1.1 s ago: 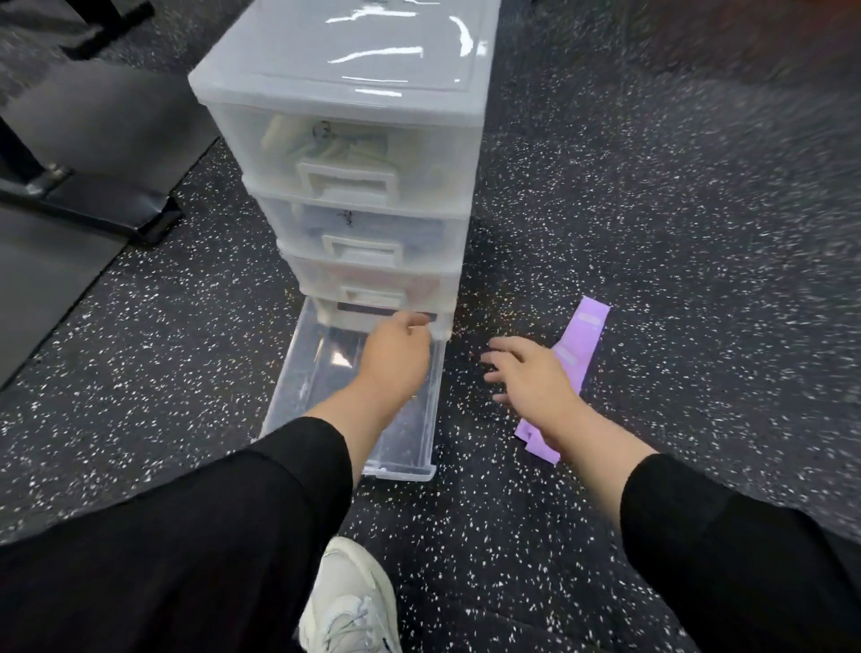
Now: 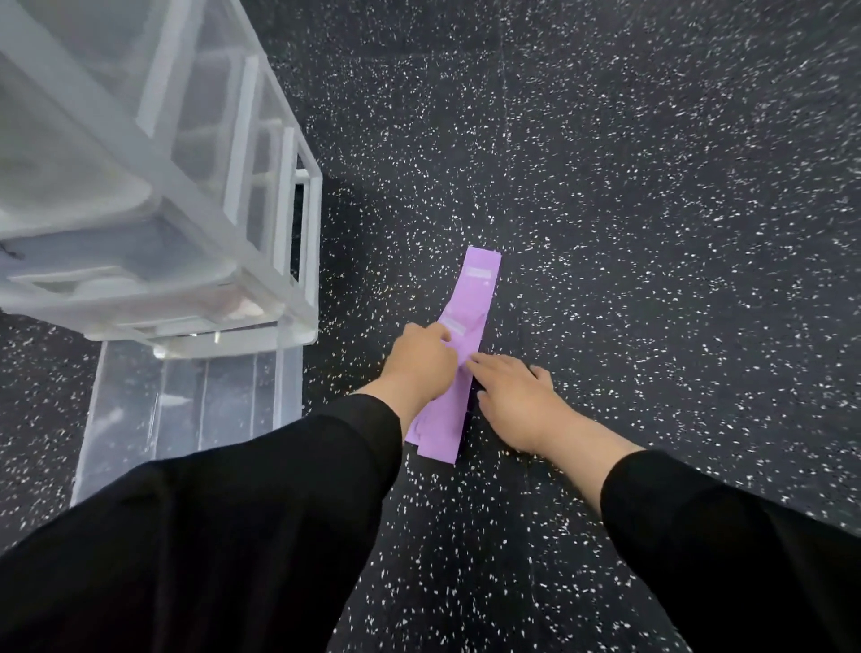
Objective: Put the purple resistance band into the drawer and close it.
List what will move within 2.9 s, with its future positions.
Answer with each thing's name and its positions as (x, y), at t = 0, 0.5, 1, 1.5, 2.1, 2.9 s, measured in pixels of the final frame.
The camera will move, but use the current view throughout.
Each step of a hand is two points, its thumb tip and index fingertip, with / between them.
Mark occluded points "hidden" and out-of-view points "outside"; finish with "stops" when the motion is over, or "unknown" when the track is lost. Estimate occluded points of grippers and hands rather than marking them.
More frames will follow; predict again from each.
purple resistance band: (461, 353) (464, 354) (455, 354) (461, 354) (471, 336) (400, 343)
left hand: (440, 350)/(444, 336) (452, 323)/(457, 337) (435, 376)/(428, 371) (447, 362)/(427, 357) (475, 343)/(466, 346) (374, 281)/(405, 280)
right hand: (485, 389)/(465, 360) (486, 390)/(464, 369) (491, 321)/(476, 282) (493, 358)/(487, 371) (482, 318)/(471, 357) (415, 274)/(403, 269)

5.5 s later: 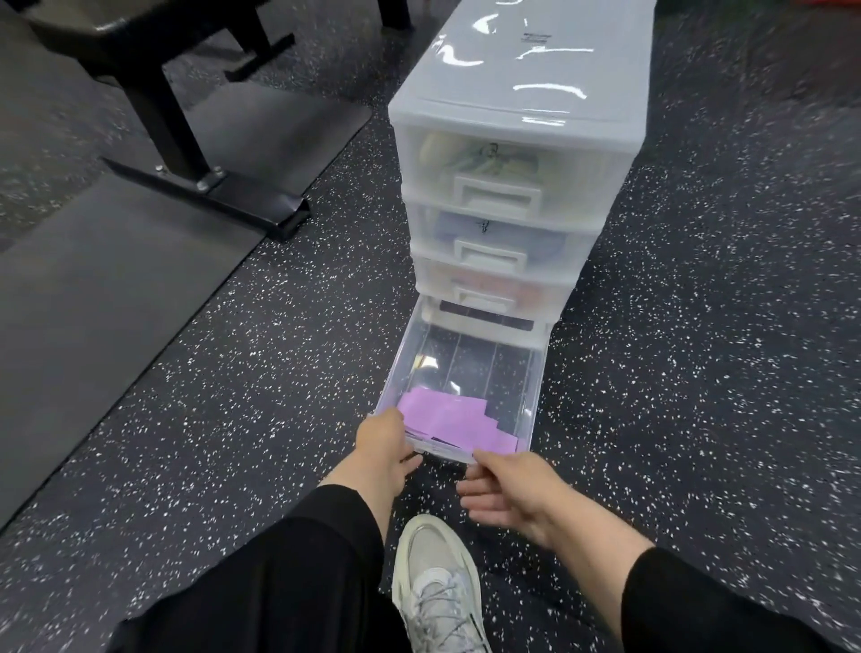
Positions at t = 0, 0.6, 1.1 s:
clear plastic drawer: (465, 388) (474, 363) (479, 330)
left hand: (400, 420)/(402, 416) (409, 381)/(421, 380) (437, 328)/(433, 322)
right hand: (474, 454)/(466, 478) (501, 423)/(506, 411) (513, 355)/(514, 346)

